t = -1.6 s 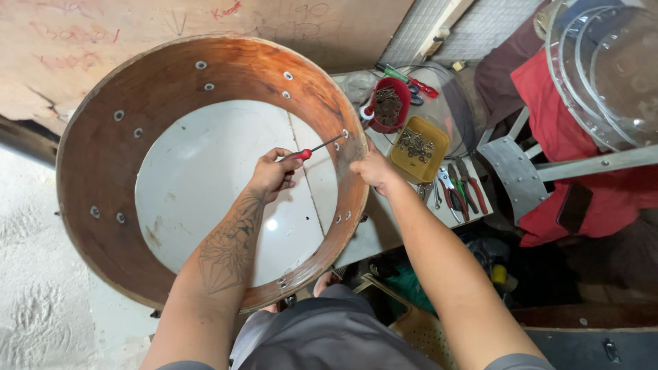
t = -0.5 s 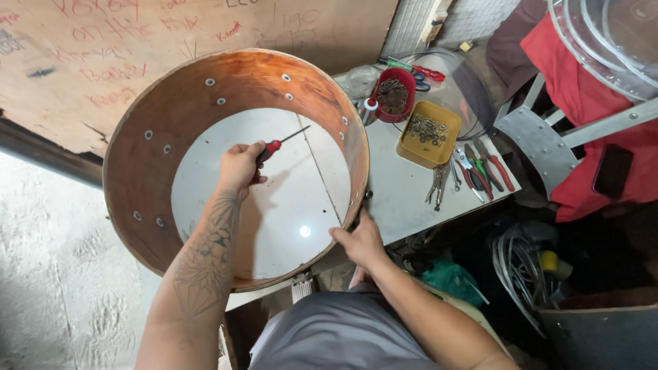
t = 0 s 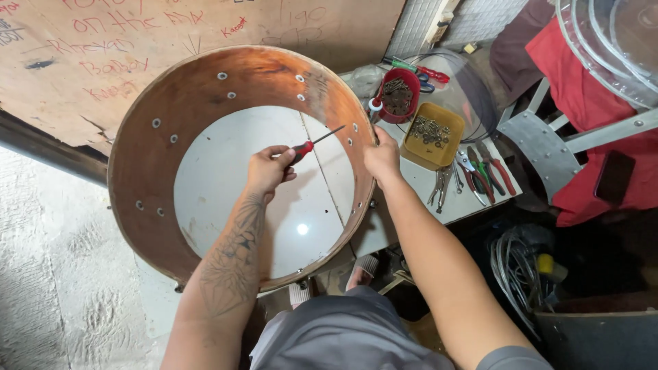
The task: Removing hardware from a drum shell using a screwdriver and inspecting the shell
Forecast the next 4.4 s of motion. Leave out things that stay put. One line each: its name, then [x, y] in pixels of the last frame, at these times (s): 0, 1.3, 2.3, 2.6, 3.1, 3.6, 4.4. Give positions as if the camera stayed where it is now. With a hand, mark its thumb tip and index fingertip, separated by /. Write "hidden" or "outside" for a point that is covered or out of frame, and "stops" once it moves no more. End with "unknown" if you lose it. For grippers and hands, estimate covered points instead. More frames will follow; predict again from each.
wooden drum shell with dark grey wrap: [243, 170] [236, 171] [229, 165] [237, 167] [237, 167] [235, 174] [203, 174]
red and black handled screwdriver: [306, 148] [312, 149] [290, 114] [389, 153] [471, 180] [464, 180] [464, 180]
yellow tray of screws and washers: [432, 137] [432, 137] [432, 137] [432, 137] [432, 137] [432, 137] [422, 150]
left hand: [292, 151]/[287, 152] [292, 146]/[302, 162] [286, 123]/[274, 115] [385, 198]/[391, 178] [298, 187]/[288, 177] [213, 249]/[152, 272] [149, 276]/[140, 278]
right hand: [365, 147]/[366, 126] [352, 154]/[359, 124] [364, 132]/[373, 125] [396, 153]/[388, 143] [466, 188]/[476, 170] [463, 171]/[472, 154] [443, 180]/[442, 175]

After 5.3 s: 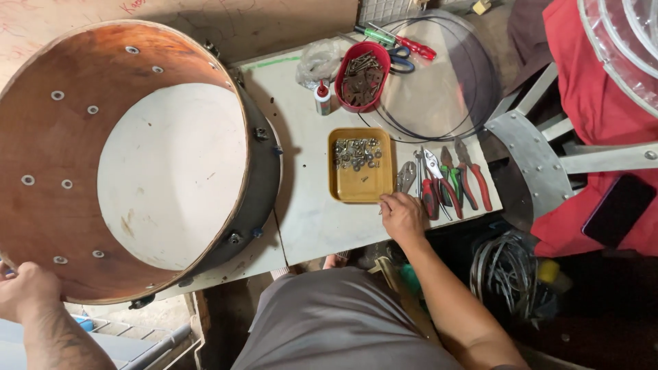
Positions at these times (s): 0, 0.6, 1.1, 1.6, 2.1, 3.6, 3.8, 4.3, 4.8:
wooden drum shell with dark grey wrap: [134, 162] [136, 156] [119, 151] [114, 151] [83, 172] [58, 122] [56, 112] [88, 64] [78, 63]
left hand: [21, 267]/[22, 257] [9, 245]/outside [50, 241]/[50, 235] [44, 238]/[39, 228] [40, 267]/[25, 261] unknown
right hand: [382, 202]/[381, 197] [376, 231]/[380, 211] [319, 294]/[330, 275] outside [137, 295]/[115, 277] [113, 163]/[89, 124] [157, 113]/[101, 67] [181, 62]/outside [122, 1]/outside

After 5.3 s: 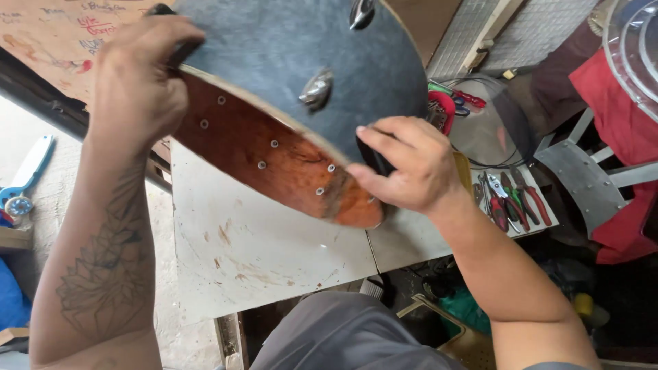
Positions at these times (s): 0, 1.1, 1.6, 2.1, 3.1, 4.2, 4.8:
wooden drum shell with dark grey wrap: [298, 103] [301, 165] [300, 167] [298, 170] [307, 176] [300, 202] [290, 222]
left hand: [156, 72]/[200, 31] [240, 201]/[212, 169] [270, 263]/[261, 252] [278, 275]/[263, 254] [281, 289]/[271, 280] [266, 277]/[245, 269] [219, 256]/[181, 209]
right hand: [356, 154]/[369, 122] [385, 233]/[396, 223] [381, 249]/[382, 233] [373, 252]/[379, 242] [389, 259]/[378, 258] [375, 275]/[385, 249] [364, 201]/[399, 134]

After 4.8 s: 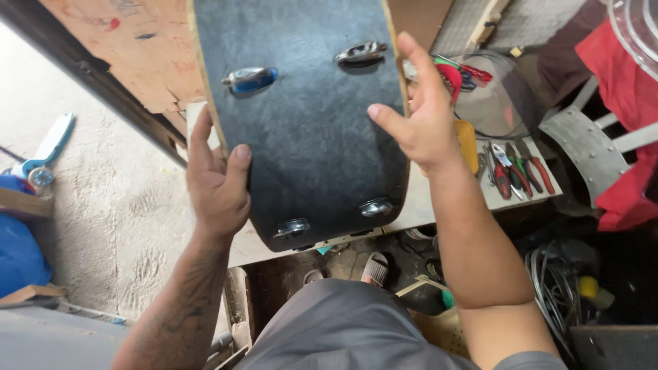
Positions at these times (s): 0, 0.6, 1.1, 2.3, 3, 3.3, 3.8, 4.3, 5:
wooden drum shell with dark grey wrap: [306, 123] [320, 128] [304, 128] [298, 91] [296, 85] [296, 86] [299, 87] [307, 88] [300, 89]
left hand: [243, 148]/[211, 108] [284, 238]/[279, 216] [291, 232]/[285, 227] [230, 108]/[230, 126] [227, 109]/[230, 127] [228, 109]/[230, 127] [232, 116]/[234, 130] [255, 156]/[253, 165] [251, 177]/[263, 193]
right hand: [373, 107]/[407, 42] [410, 206]/[409, 210] [371, 213]/[381, 197] [359, 69]/[384, 35] [355, 25]/[375, 51] [356, 24]/[377, 52] [365, 29]/[377, 53] [385, 151]/[381, 155] [374, 192]/[368, 184]

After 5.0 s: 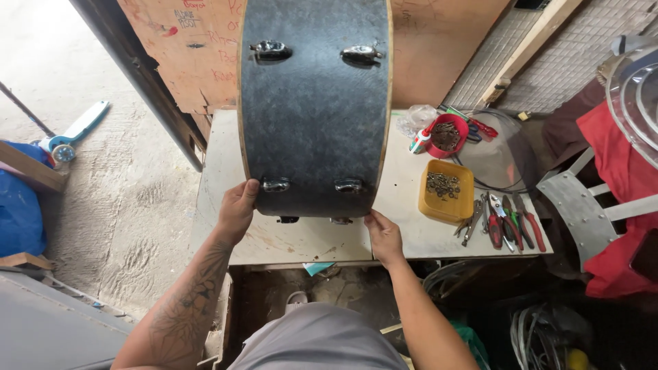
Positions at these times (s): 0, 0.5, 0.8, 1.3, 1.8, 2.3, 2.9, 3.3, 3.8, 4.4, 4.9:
wooden drum shell with dark grey wrap: [315, 111] [312, 116] [314, 122] [319, 130] [318, 129] [313, 139] [292, 120] [280, 109] [293, 129] [303, 128] [298, 127]
left hand: [256, 179]/[264, 196] [255, 176]/[264, 192] [255, 183]/[265, 195] [265, 192]/[272, 203] [256, 185]/[261, 198] [233, 129]/[236, 148] [222, 127]/[229, 134] [212, 135]/[219, 163] [217, 151]/[236, 164] [242, 194]/[250, 204] [267, 207]/[258, 213]
right hand: [366, 215]/[362, 208] [378, 252]/[378, 244] [369, 234]/[372, 220] [358, 196]/[388, 187] [358, 191]/[385, 185] [362, 180]/[375, 163] [363, 195]/[361, 188] [359, 221]/[354, 211] [334, 202]/[346, 188] [337, 201]/[345, 198] [345, 223]/[352, 226]

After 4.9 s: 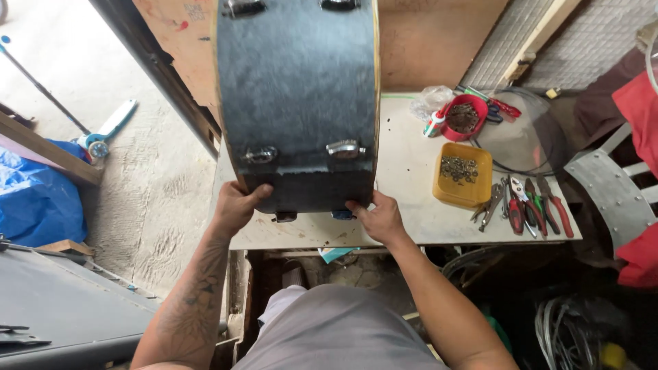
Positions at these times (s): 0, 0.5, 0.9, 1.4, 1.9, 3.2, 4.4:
wooden drum shell with dark grey wrap: [298, 108] [304, 128] [301, 126] [297, 120] [300, 127] [308, 88] [302, 87]
left hand: [271, 188]/[264, 194] [241, 148]/[245, 170] [243, 149]/[256, 174] [227, 157]/[231, 181] [223, 197]/[223, 162] [240, 109]/[242, 92] [217, 107]/[221, 104]
right hand: [347, 202]/[354, 205] [372, 150]/[378, 168] [383, 187]/[365, 194] [368, 225]/[370, 210] [386, 242]/[382, 236] [352, 200]/[360, 196] [364, 193]/[374, 181]

